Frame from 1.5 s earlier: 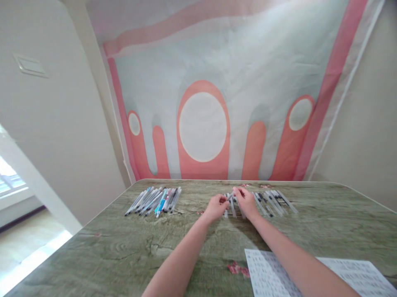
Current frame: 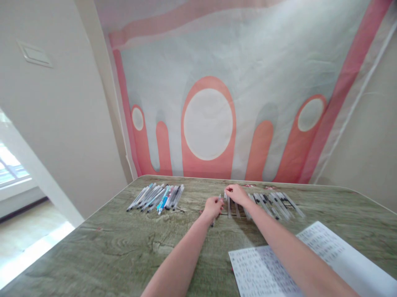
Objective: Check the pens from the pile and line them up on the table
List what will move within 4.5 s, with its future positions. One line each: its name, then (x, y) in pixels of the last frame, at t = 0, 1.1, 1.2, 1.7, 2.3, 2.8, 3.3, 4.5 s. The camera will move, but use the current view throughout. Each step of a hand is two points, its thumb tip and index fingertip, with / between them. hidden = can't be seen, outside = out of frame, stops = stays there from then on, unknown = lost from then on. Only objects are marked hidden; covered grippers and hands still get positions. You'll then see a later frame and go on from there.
clear pen with black tip: (216, 213) (219, 207) (220, 207) (218, 211) (215, 210) (215, 210) (207, 196) (211, 191)
handwritten paper sheet: (301, 266) (304, 274) stops
left hand: (223, 200)/(225, 204) (225, 198)/(227, 205) (225, 198)/(228, 205) (225, 199)/(229, 205) (222, 197)/(225, 199) (221, 196)/(224, 198) (199, 188)/(201, 187) (211, 189)/(210, 189)
right hand: (227, 191)/(225, 193) (226, 194)/(225, 196) (226, 193)/(225, 196) (228, 190)/(227, 193) (227, 196)/(228, 198) (227, 197)/(228, 199) (217, 203)/(222, 210) (223, 198)/(226, 201)

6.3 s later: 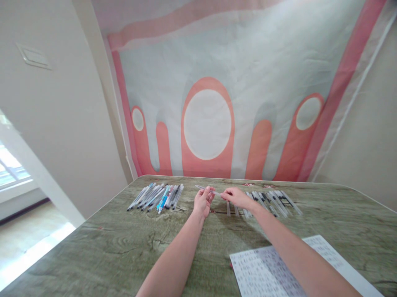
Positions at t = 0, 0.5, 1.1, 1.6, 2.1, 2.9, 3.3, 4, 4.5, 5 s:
clear pen with black tip: (210, 191) (210, 190) (210, 190) (194, 190) (218, 202) (221, 203) (220, 203) (221, 204) (221, 208) (221, 208)
left hand: (209, 188)/(207, 191) (209, 188)/(207, 191) (209, 188)/(207, 191) (193, 186)/(195, 189) (220, 199)/(218, 199) (220, 201)/(218, 194) (220, 199)/(219, 194) (222, 199)/(221, 197) (218, 198)/(218, 194) (183, 194)/(184, 193)
right hand: (221, 195)/(224, 200) (221, 197)/(223, 197) (222, 198)/(223, 200) (238, 197)/(239, 199) (234, 206)/(235, 209) (227, 214)/(227, 218) (231, 192)/(227, 193) (227, 197)/(225, 196) stops

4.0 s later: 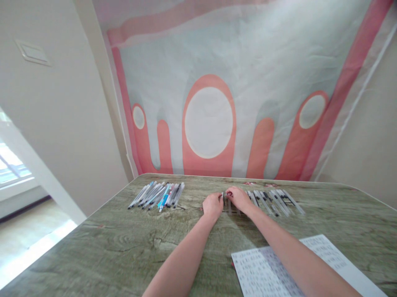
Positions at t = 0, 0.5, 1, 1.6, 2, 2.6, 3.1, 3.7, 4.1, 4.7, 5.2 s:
clear pen with black tip: (179, 194) (179, 194) (181, 189) (206, 189) (218, 200) (219, 204) (218, 204) (218, 204) (215, 208) (211, 192) (216, 196)
left hand: (223, 198)/(223, 196) (219, 197)/(219, 193) (184, 193)/(185, 191) (206, 192)/(207, 189) (223, 192)/(225, 199) (226, 190)/(226, 197) (226, 191)/(226, 198) (226, 191)/(227, 199) (222, 191)/(224, 197) (219, 193)/(217, 193) (219, 191)/(217, 193)
right hand: (228, 196)/(227, 195) (228, 192)/(228, 194) (228, 193)/(226, 195) (227, 192)/(226, 193) (228, 188)/(225, 189) (226, 188)/(225, 194) (225, 188)/(226, 195) (225, 189)/(225, 194) (229, 186)/(227, 188) (230, 184)/(226, 185) (234, 183)/(231, 185)

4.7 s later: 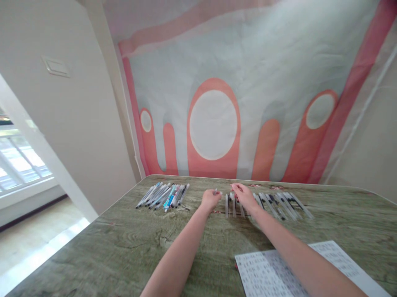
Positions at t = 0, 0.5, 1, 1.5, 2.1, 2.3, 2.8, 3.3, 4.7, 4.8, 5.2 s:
clear pen with black tip: (215, 193) (220, 197) (220, 199) (224, 198) (221, 198) (217, 200) (210, 205) (213, 207) (210, 191) (211, 186) (214, 186)
handwritten paper sheet: (305, 271) (305, 271) (305, 271) (305, 271) (305, 271) (305, 271) (296, 265) (295, 271) stops
left hand: (223, 194)/(221, 194) (224, 192)/(222, 194) (225, 193)/(224, 196) (228, 196)/(229, 198) (227, 195)/(227, 204) (225, 194)/(222, 202) (218, 193)/(220, 198) (216, 191)/(219, 192) (204, 180)/(207, 177) (208, 182)/(209, 178) (212, 185)/(213, 183)
right hand: (234, 186)/(230, 186) (238, 184)/(235, 186) (237, 185)/(235, 187) (230, 192)/(227, 193) (228, 192)/(228, 195) (226, 191)/(225, 195) (226, 188)/(225, 190) (224, 195)/(224, 197) (216, 200)/(218, 207) (218, 197)/(220, 204) (223, 195)/(224, 202)

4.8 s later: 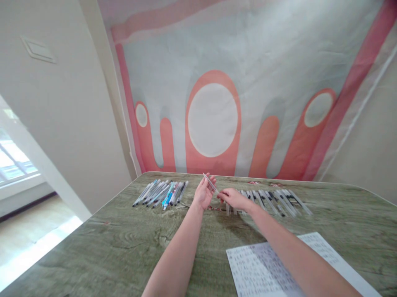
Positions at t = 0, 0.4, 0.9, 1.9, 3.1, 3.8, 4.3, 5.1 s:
clear pen with black tip: (212, 184) (214, 184) (213, 184) (212, 185) (213, 186) (213, 186) (212, 186) (198, 186)
left hand: (208, 180)/(210, 176) (213, 183)/(214, 180) (211, 183)/(211, 182) (210, 184)/(209, 185) (210, 184)/(210, 186) (211, 183)/(210, 187) (209, 183)/(209, 186) (196, 182)/(196, 185)
right hand: (219, 196)/(220, 203) (224, 194)/(224, 200) (225, 192)/(226, 198) (224, 191)/(226, 195) (224, 194)/(226, 198) (225, 198)/(228, 196) (226, 197)/(226, 201) (234, 204)/(236, 207)

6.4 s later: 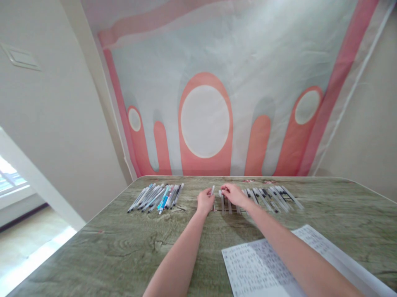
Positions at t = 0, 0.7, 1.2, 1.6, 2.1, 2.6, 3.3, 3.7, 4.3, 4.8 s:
clear pen with black tip: (213, 196) (214, 195) (216, 196) (217, 197) (217, 197) (217, 197) (217, 202) stops
clear pen: (179, 195) (179, 195) (179, 195) (179, 195) (179, 195) (179, 195) (181, 190) (184, 192) (213, 200) (210, 202)
left hand: (214, 196)/(214, 189) (214, 198)/(218, 193) (216, 198)/(220, 195) (217, 199)/(221, 194) (215, 199)/(218, 194) (216, 199)/(217, 196) (188, 193)/(187, 189) (184, 196)/(181, 195) (219, 199)/(221, 197) (217, 193)/(218, 201)
right hand: (223, 191)/(220, 190) (220, 197)/(218, 195) (223, 189)/(222, 189) (222, 192)/(220, 192) (220, 195)/(219, 196) (220, 196)/(219, 197) (222, 193)/(220, 193) (223, 193)/(220, 193) (225, 183)/(221, 185) (217, 189)/(215, 195)

